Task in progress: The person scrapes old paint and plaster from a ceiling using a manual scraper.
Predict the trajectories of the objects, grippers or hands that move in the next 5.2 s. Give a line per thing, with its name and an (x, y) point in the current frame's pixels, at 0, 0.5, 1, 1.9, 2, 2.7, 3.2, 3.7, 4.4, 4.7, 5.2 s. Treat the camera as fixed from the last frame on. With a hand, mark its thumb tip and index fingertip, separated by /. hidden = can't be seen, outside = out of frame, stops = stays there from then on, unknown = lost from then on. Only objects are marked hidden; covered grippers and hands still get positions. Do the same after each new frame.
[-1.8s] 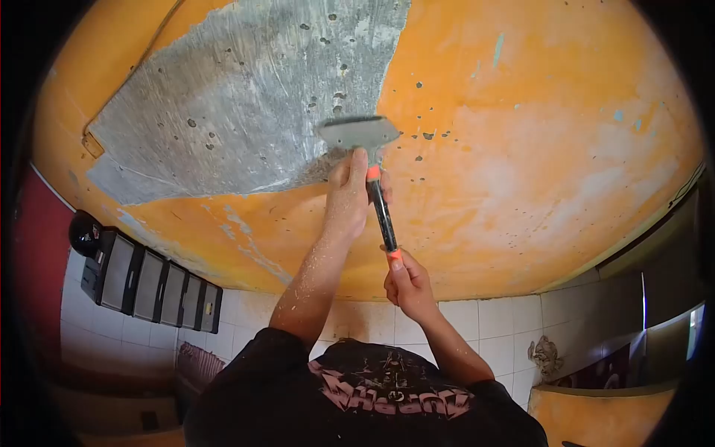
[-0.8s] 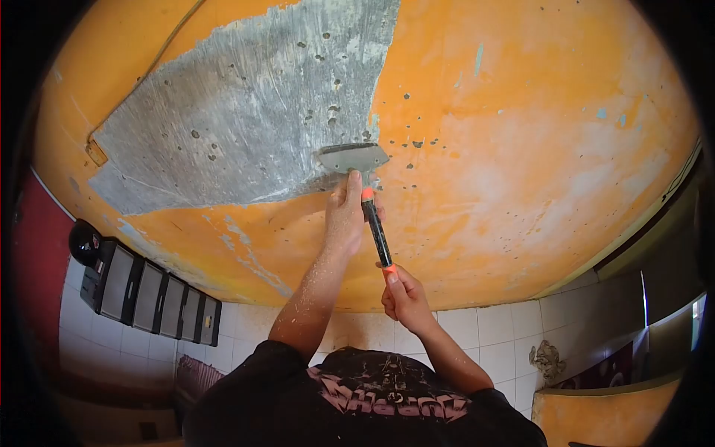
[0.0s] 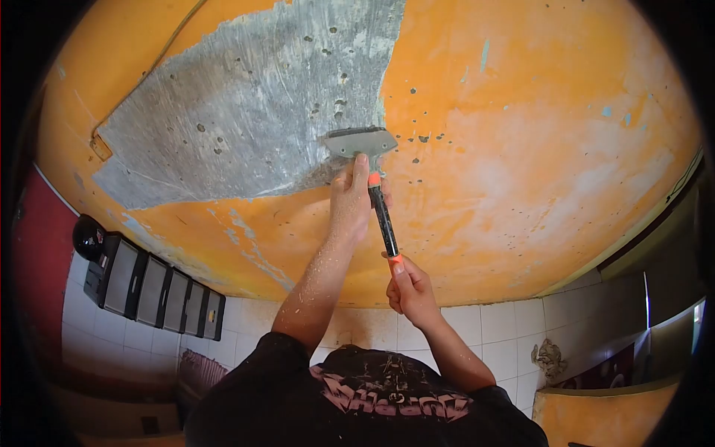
paint scraper with black and orange handle: (375, 188) (376, 156) (375, 151) (372, 177) (371, 177) (372, 155) (370, 166) (378, 134) (369, 153) (384, 111) (384, 83)
left hand: (360, 152)/(381, 163) (358, 127)/(381, 139) (357, 117)/(378, 135) (348, 147)/(386, 145) (343, 149)/(385, 147) (345, 121)/(388, 134) (345, 126)/(387, 141) (348, 97)/(396, 111) (341, 116)/(388, 128) (352, 74)/(400, 89) (355, 47)/(403, 61)
right hand: (396, 262)/(382, 255) (398, 247)/(382, 241) (397, 243)/(378, 236) (395, 271)/(405, 249) (392, 273)/(402, 252) (377, 266)/(392, 242) (371, 272)/(387, 248) (384, 254)/(401, 228) (374, 264)/(390, 239) (388, 236)/(406, 208) (394, 220)/(409, 188)

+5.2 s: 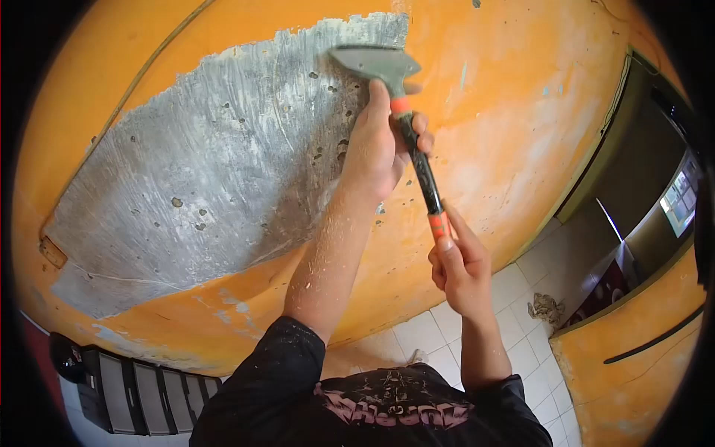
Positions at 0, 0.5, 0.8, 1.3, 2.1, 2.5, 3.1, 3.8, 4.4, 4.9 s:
paint scraper with black and orange handle: (403, 116) (375, 233) (378, 229) (382, 220) (382, 216) (383, 216) (388, 180) (379, 251) stops
left hand: (371, 82)/(414, 93) (351, 206)/(386, 209) (355, 201)/(389, 205) (355, 195)/(391, 195) (358, 187)/(391, 190) (355, 186)/(391, 186) (361, 149)/(398, 151) (362, 229)/(388, 234) stops
right hand: (442, 240)/(438, 208) (400, 308)/(401, 285) (402, 306)/(406, 282) (412, 297)/(416, 273) (411, 297)/(409, 274) (416, 295)/(417, 270) (420, 277)/(417, 252) (400, 313)/(399, 295) (404, 311)/(403, 292) (407, 310)/(407, 290)

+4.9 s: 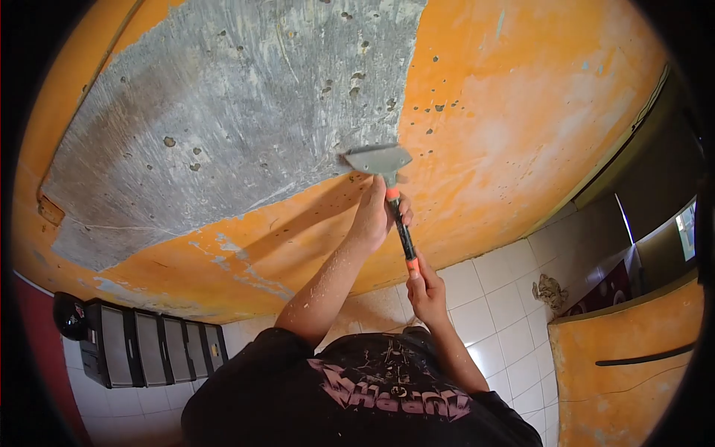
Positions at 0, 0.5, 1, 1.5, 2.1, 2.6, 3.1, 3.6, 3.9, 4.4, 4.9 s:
paint scraper with black and orange handle: (394, 201) (394, 209) (400, 193) (394, 207) (401, 185) (397, 199) (401, 184) (407, 168) (404, 171) (409, 155) (403, 176)
left hand: (375, 175)/(402, 186) (376, 182)/(404, 190) (381, 170)/(409, 179) (376, 181)/(403, 194) (380, 159)/(406, 181) (376, 171)/(402, 187) (381, 152)/(411, 163) (383, 137)/(414, 151) (382, 138)/(411, 155) (385, 122)/(418, 140) (382, 143)/(413, 160)
right hand: (413, 271)/(415, 249) (412, 276)/(413, 256) (417, 269)/(418, 248) (412, 274)/(413, 254) (423, 262)/(423, 239) (418, 273)/(416, 253) (422, 259)/(419, 237) (427, 248)/(422, 226) (423, 251)/(418, 232) (431, 240)/(425, 219) (430, 258)/(421, 239)

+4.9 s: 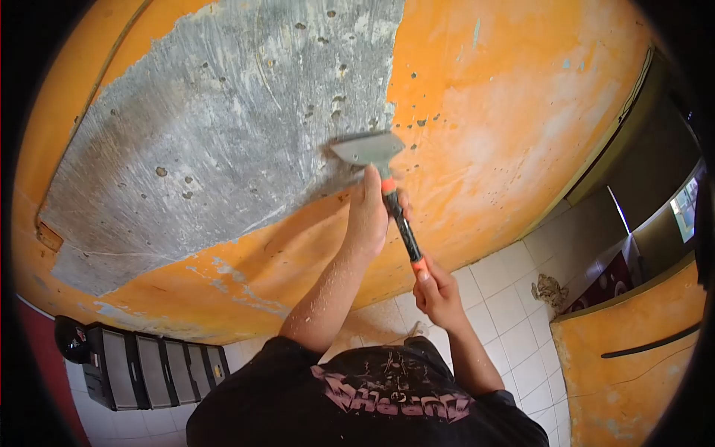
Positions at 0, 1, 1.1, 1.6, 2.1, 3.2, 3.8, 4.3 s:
paint scraper with black and orange handle: (390, 193) (392, 185) (389, 191) (390, 173) (389, 186) (391, 183) (400, 148) (394, 182)
left hand: (366, 163)/(399, 176) (368, 156)/(403, 169) (364, 162)/(399, 173) (364, 141)/(400, 154) (364, 155)/(400, 167) (368, 149)/(401, 161) (371, 115)/(407, 130) (370, 149)/(403, 160)
right hand: (421, 271)/(412, 253) (423, 268)/(415, 247) (417, 269)/(413, 248) (421, 258)/(413, 235) (420, 266)/(414, 245) (422, 266)/(411, 248) (433, 244)/(420, 224) (426, 260)/(415, 243)

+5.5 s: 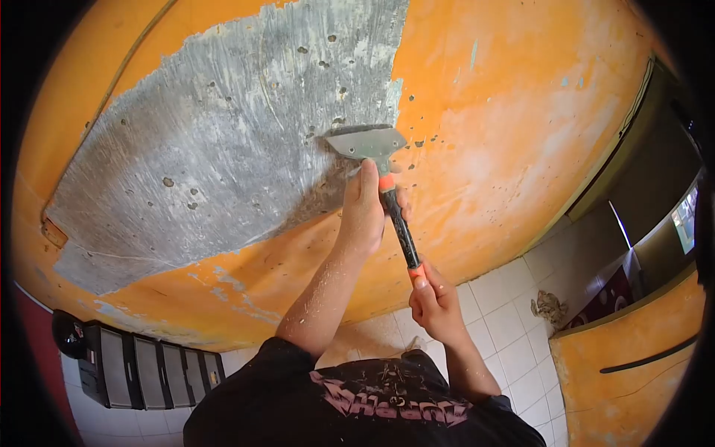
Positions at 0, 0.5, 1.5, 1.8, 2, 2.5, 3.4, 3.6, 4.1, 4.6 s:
paint scraper with black and orange handle: (388, 191) (398, 161) (410, 126) (403, 138) (402, 148) (399, 157) (416, 237) (424, 229) (422, 218) (416, 218)
left hand: (364, 152)/(398, 163) (371, 126)/(403, 139) (378, 89)/(417, 104) (374, 110)/(407, 123) (374, 116)/(406, 128) (375, 123)/(408, 136) (392, 220)/(422, 216) (397, 213)/(427, 206) (392, 209)/(419, 195) (387, 212)/(416, 198)
right hand: (419, 271)/(408, 261) (426, 254)/(412, 248) (439, 226)/(426, 216) (428, 240)/(415, 231) (431, 244)/(418, 231) (425, 248)/(415, 235) (458, 295)/(444, 279) (468, 287)/(456, 268) (482, 265)/(471, 250) (482, 262)/(473, 246)

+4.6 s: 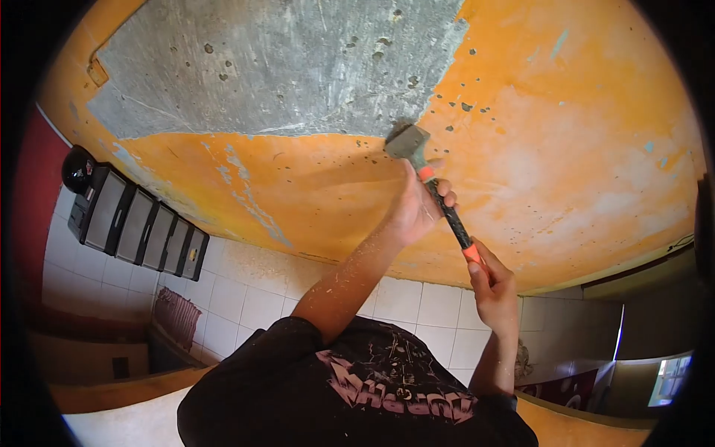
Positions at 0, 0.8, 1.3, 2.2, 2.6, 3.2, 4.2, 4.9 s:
paint scraper with black and orange handle: (431, 182) (434, 180) (413, 175) (405, 173) (420, 179) (395, 172) (384, 172) (359, 172)
left hand: (404, 161)/(443, 164) (405, 156)/(445, 161) (382, 152)/(421, 157) (373, 152)/(415, 156) (388, 155)/(430, 165) (367, 154)/(408, 160) (354, 151)/(396, 157) (331, 153)/(373, 157)
right hand: (473, 265)/(474, 244) (478, 266)/(478, 244) (459, 263)/(460, 241) (453, 261)/(455, 241) (463, 267)/(464, 250) (444, 260)/(445, 242) (431, 256)/(434, 240) (404, 251)/(409, 235)

